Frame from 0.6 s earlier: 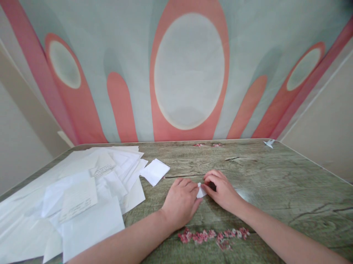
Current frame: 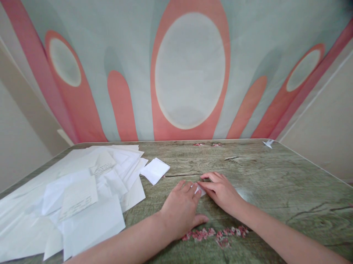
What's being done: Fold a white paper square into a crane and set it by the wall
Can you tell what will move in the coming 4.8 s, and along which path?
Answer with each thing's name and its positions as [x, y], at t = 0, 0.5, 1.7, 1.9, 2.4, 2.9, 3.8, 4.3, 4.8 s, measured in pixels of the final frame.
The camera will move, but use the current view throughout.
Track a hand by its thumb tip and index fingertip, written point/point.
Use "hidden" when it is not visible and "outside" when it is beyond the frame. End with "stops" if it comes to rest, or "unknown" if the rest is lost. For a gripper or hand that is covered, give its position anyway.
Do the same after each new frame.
left hand: [210, 220]/[203, 193] [208, 224]/[200, 195] [206, 224]/[198, 194] [206, 219]/[197, 193] [204, 219]/[199, 195] [202, 220]/[201, 198] [206, 235]/[201, 199] [205, 234]/[201, 199] [203, 224]/[199, 198]
right hand: [204, 187]/[196, 185] [206, 195]/[197, 186] unknown

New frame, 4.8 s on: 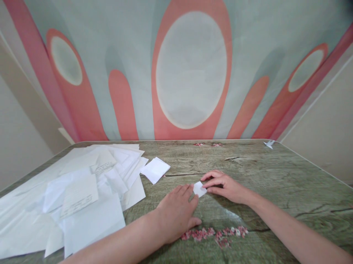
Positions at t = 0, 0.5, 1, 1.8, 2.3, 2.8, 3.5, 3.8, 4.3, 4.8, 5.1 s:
left hand: [202, 223]/[199, 198] [198, 216]/[200, 201] [202, 216]/[203, 196] [205, 221]/[201, 197] [206, 224]/[201, 199] [208, 228]/[201, 198] [209, 226]/[200, 198] [210, 226]/[200, 198] [212, 234]/[202, 207] [206, 218]/[201, 193] [206, 217]/[200, 195]
right hand: [208, 192]/[202, 189] [202, 187]/[202, 190] [201, 185]/[204, 190] [201, 185]/[203, 188] [201, 185]/[202, 187] [202, 185]/[202, 187] [202, 186]/[202, 186] [202, 186]/[203, 186] [202, 186]/[201, 185] [201, 185]/[201, 185] [203, 184]/[202, 181]

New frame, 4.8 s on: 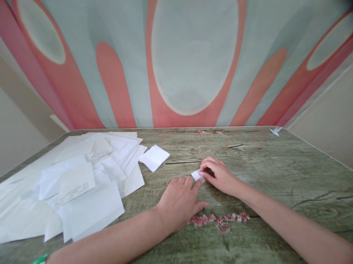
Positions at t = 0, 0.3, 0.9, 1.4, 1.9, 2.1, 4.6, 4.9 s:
right hand: [202, 173]/[202, 173] [203, 172]/[202, 169] [203, 171]/[205, 158] [204, 169]/[205, 158] [209, 180]/[203, 181] [208, 186]/[201, 184] unknown

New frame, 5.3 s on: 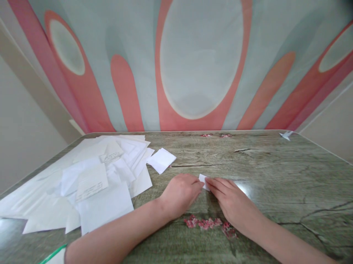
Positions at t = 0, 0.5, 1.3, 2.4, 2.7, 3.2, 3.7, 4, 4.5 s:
left hand: [201, 192]/[205, 188] [201, 186]/[205, 183] [205, 182]/[204, 183] [204, 179]/[202, 181] [205, 179]/[202, 181] [205, 185]/[207, 180] [212, 210]/[208, 183] [211, 212]/[209, 183] unknown
right hand: [217, 194]/[205, 187] [211, 194]/[205, 188] [212, 188]/[205, 187] [219, 207]/[205, 189] [220, 210]/[205, 188] [219, 212]/[205, 187] [219, 213]/[206, 184] [221, 214]/[208, 184] [221, 219]/[208, 186]

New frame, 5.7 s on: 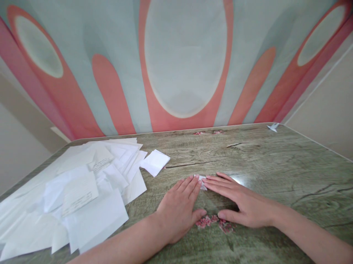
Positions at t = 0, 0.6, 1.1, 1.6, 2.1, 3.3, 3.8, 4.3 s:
right hand: [221, 218]/[204, 185] [221, 221]/[204, 187] [219, 221]/[202, 187] [218, 219]/[202, 189] [220, 207]/[205, 188] [207, 204]/[200, 189] stops

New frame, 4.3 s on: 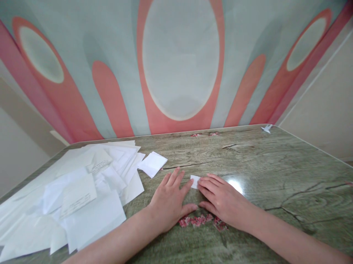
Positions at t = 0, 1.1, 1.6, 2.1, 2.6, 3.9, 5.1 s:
small folded white paper: [195, 182] [196, 182] [196, 182] [196, 182] [194, 183] [190, 176] [191, 179]
right hand: [200, 204]/[196, 189] [200, 206]/[197, 191] [209, 193]/[201, 186] [195, 182]/[196, 177] [195, 185]/[197, 179] [198, 177]/[197, 181] [197, 183]/[196, 186]

